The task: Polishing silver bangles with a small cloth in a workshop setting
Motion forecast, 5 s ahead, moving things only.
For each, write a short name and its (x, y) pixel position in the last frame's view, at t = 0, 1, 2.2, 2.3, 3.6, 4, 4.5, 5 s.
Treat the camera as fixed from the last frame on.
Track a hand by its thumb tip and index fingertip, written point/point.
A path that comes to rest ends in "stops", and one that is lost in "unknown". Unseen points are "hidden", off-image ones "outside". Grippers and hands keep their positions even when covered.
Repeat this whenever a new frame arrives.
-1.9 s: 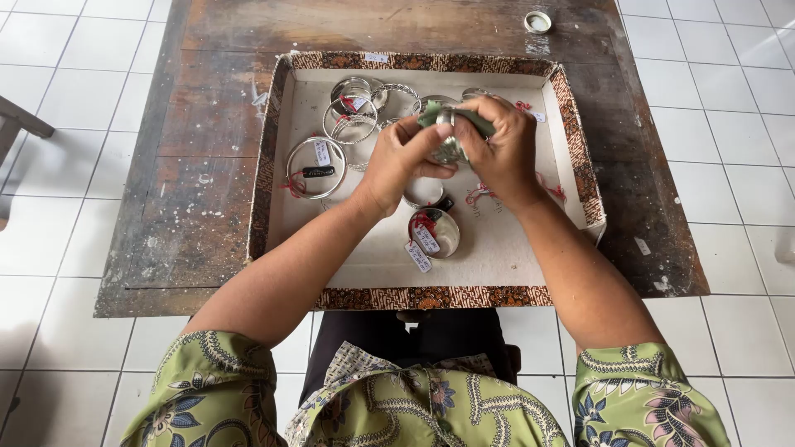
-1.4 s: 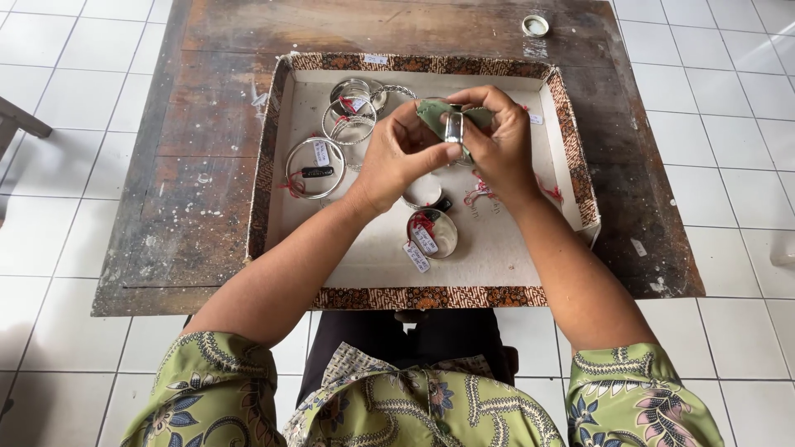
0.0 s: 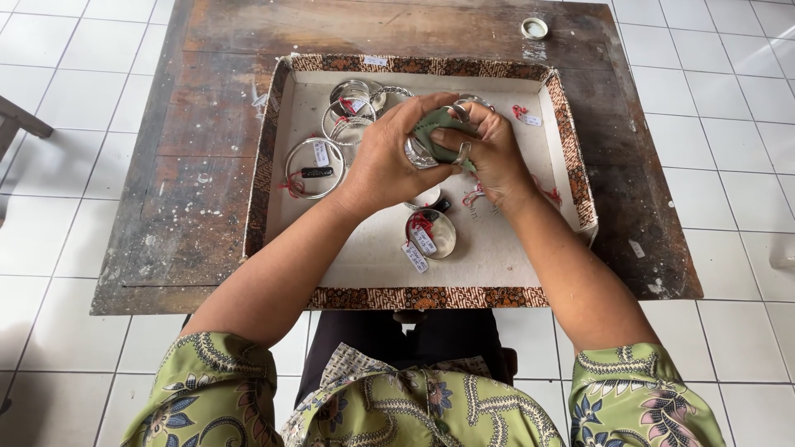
silver cuff bangle with dark stone: (431, 139) (446, 138) (434, 135) (435, 135) (436, 98) (438, 107) (445, 106) (458, 126)
small green polishing cloth: (442, 130) (446, 132) (454, 128) (460, 141) (424, 118) (423, 123) (461, 113) (450, 96)
left hand: (460, 169)/(457, 94) (462, 160)/(448, 105) (433, 119)/(436, 102) (433, 118)/(434, 100) (437, 117)/(419, 60) (436, 119)/(431, 86) (415, 105)/(431, 90) (466, 153)/(456, 134)
right hand: (424, 135)/(438, 117) (441, 127)/(460, 118) (445, 122)/(457, 115) (446, 126)/(448, 124) (447, 124)/(426, 115) (439, 131)/(430, 124) (477, 105)/(466, 102) (466, 108)/(457, 98)

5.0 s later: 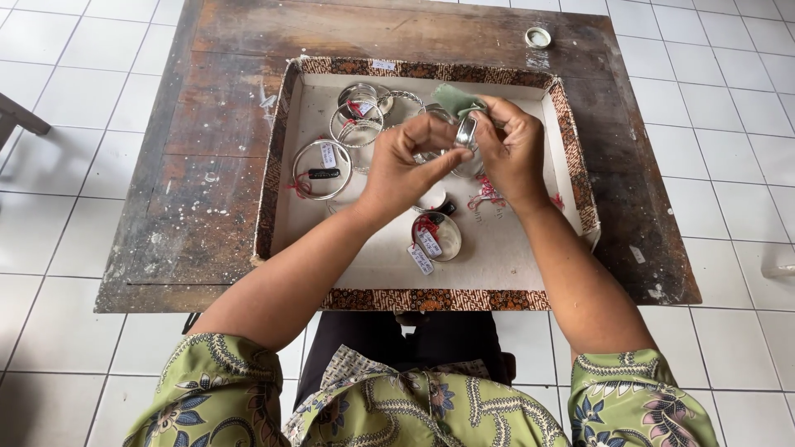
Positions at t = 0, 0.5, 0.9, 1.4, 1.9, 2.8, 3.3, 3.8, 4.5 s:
small green polishing cloth: (457, 101) (464, 107) (459, 113) (454, 120) (464, 115) (469, 118) (480, 118) (472, 96) (461, 117)
left hand: (472, 157)/(463, 138) (471, 150)/(460, 140) (464, 143)/(456, 135) (482, 168)/(476, 156) (478, 165)/(475, 167) (468, 152)/(465, 146) (471, 159)/(458, 142) (469, 152)/(463, 144) (477, 163)/(464, 156)
right hand: (473, 113)/(464, 102) (473, 115)/(465, 103) (466, 119)/(468, 130) (457, 120)/(453, 136) (466, 119)/(464, 135) (469, 114)/(464, 111) (475, 112)/(473, 119) (488, 106)/(478, 103) (468, 111)/(476, 146)

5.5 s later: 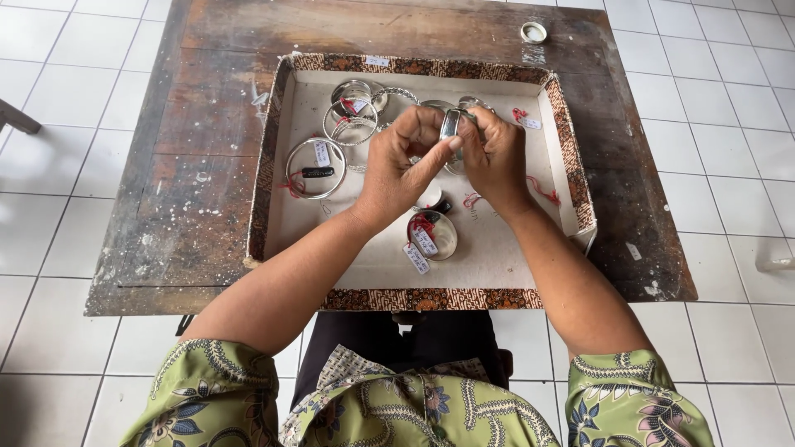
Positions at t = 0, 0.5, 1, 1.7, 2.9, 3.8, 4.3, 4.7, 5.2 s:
silver cuff bangle with dark stone: (451, 128) (432, 121) (431, 125) (450, 123) (441, 119) (443, 128) (441, 127) (436, 136) (438, 133)
small green polishing cloth: (467, 118) (447, 143) (439, 142) (460, 114) (443, 127) (443, 140) (445, 138) stops
left hand: (457, 142)/(447, 129) (414, 103)/(423, 92) (423, 126)/(428, 104) (446, 132)/(441, 116) (450, 144)/(443, 90) (459, 151)/(451, 104) (452, 154)/(440, 99) (461, 157)/(447, 104) (462, 155)/(445, 98)
right hand: (467, 118)/(455, 130) (437, 137)/(442, 132) (431, 137)/(434, 137) (464, 110)/(463, 111) (460, 122)/(449, 116) (446, 130)/(447, 137) (442, 128)/(439, 139) (454, 123)/(458, 143) (449, 125)/(454, 145)

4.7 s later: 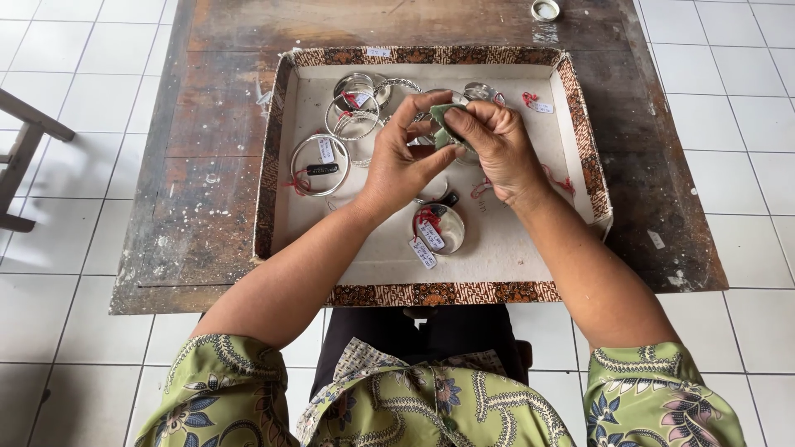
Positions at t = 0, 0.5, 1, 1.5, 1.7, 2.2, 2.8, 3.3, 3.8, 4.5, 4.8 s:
silver cuff bangle with dark stone: (435, 127) (436, 124) (438, 117) (432, 130) (432, 129) (434, 129) (425, 113) (435, 124) (427, 125) (430, 126) (428, 119)
left hand: (462, 147)/(444, 92) (462, 145)/(442, 87) (449, 137)/(430, 87) (460, 148)/(452, 91) (466, 147)/(455, 90) (460, 141)/(462, 92) (447, 133)/(419, 56) (446, 140)/(451, 79) (445, 142)/(428, 74) (457, 149)/(434, 78) (440, 142)/(424, 70)
right hand: (453, 112)/(458, 133) (447, 115)/(454, 136) (458, 111)/(445, 110) (449, 111)/(450, 123) (453, 110)/(452, 119) (461, 112)/(454, 113) (451, 125)/(441, 118) (455, 110)/(451, 129) (445, 119)/(429, 111) (451, 109)/(450, 123) (433, 123)/(425, 117)

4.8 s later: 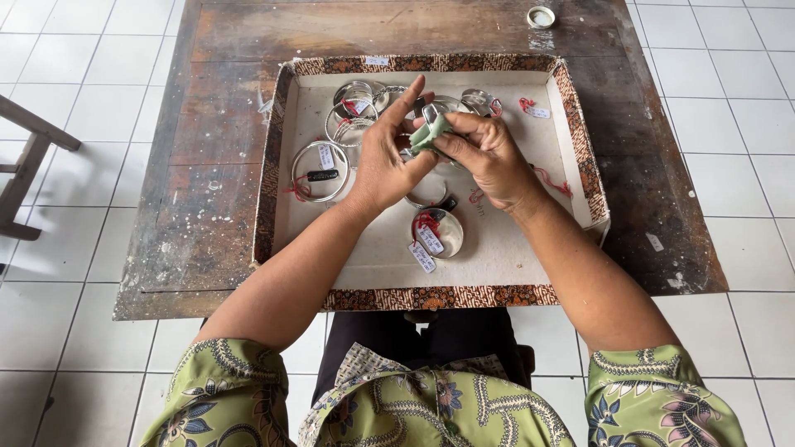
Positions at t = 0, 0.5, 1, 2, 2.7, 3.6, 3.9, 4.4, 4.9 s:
silver cuff bangle with dark stone: (424, 127) (428, 124) (419, 125) (413, 118) (425, 117) (420, 122) (427, 110) (424, 116) (419, 118)
small green polishing cloth: (429, 132) (429, 145) (428, 148) (421, 146) (425, 153) (422, 155) (424, 152) (417, 152) (414, 162)
left hand: (436, 149)/(419, 79) (422, 122)/(431, 94) (412, 113)/(426, 101) (408, 108)/(418, 89) (419, 114)/(425, 91) (411, 111)/(424, 92) (427, 125)/(419, 78) (412, 106)/(417, 86) (401, 101)/(414, 88)
right hand: (428, 130)/(420, 125) (423, 138)/(427, 146) (418, 146)/(422, 150) (431, 135)/(419, 130) (427, 141)/(436, 157) (421, 142)/(427, 149) (426, 138)/(433, 147) (426, 141)/(439, 155) (416, 155)/(431, 162)

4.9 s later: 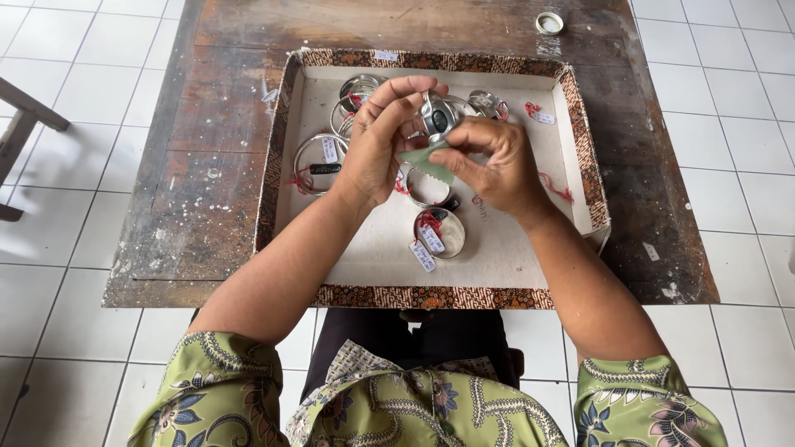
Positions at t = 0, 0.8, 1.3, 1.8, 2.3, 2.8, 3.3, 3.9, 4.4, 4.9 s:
silver cuff bangle with dark stone: (435, 117) hidden hidden (440, 86) (427, 103) (420, 107) (421, 114) (421, 120) (412, 118) (431, 119)
small green polishing cloth: (427, 161) hidden hidden (433, 130) (426, 132) (428, 138) (426, 146) (422, 153) stops
left hand: (418, 99)/(432, 87) (636, 327)/(643, 341) (635, 422)/(715, 363) (430, 80)/(443, 46) (418, 97)/(421, 77) (422, 106)/(424, 81) (417, 100)/(423, 77) (413, 98)/(432, 90) (398, 92)/(415, 89) (420, 104)/(421, 103)
right hand: (430, 154)/(444, 162) (454, 177)/(466, 167) (471, 156)/(472, 141) (429, 115)/(447, 140) (430, 114)/(442, 144) (428, 122)/(438, 139) (421, 139)/(430, 138) (414, 152)/(438, 151) (445, 115)/(416, 134) (423, 131)/(440, 152)

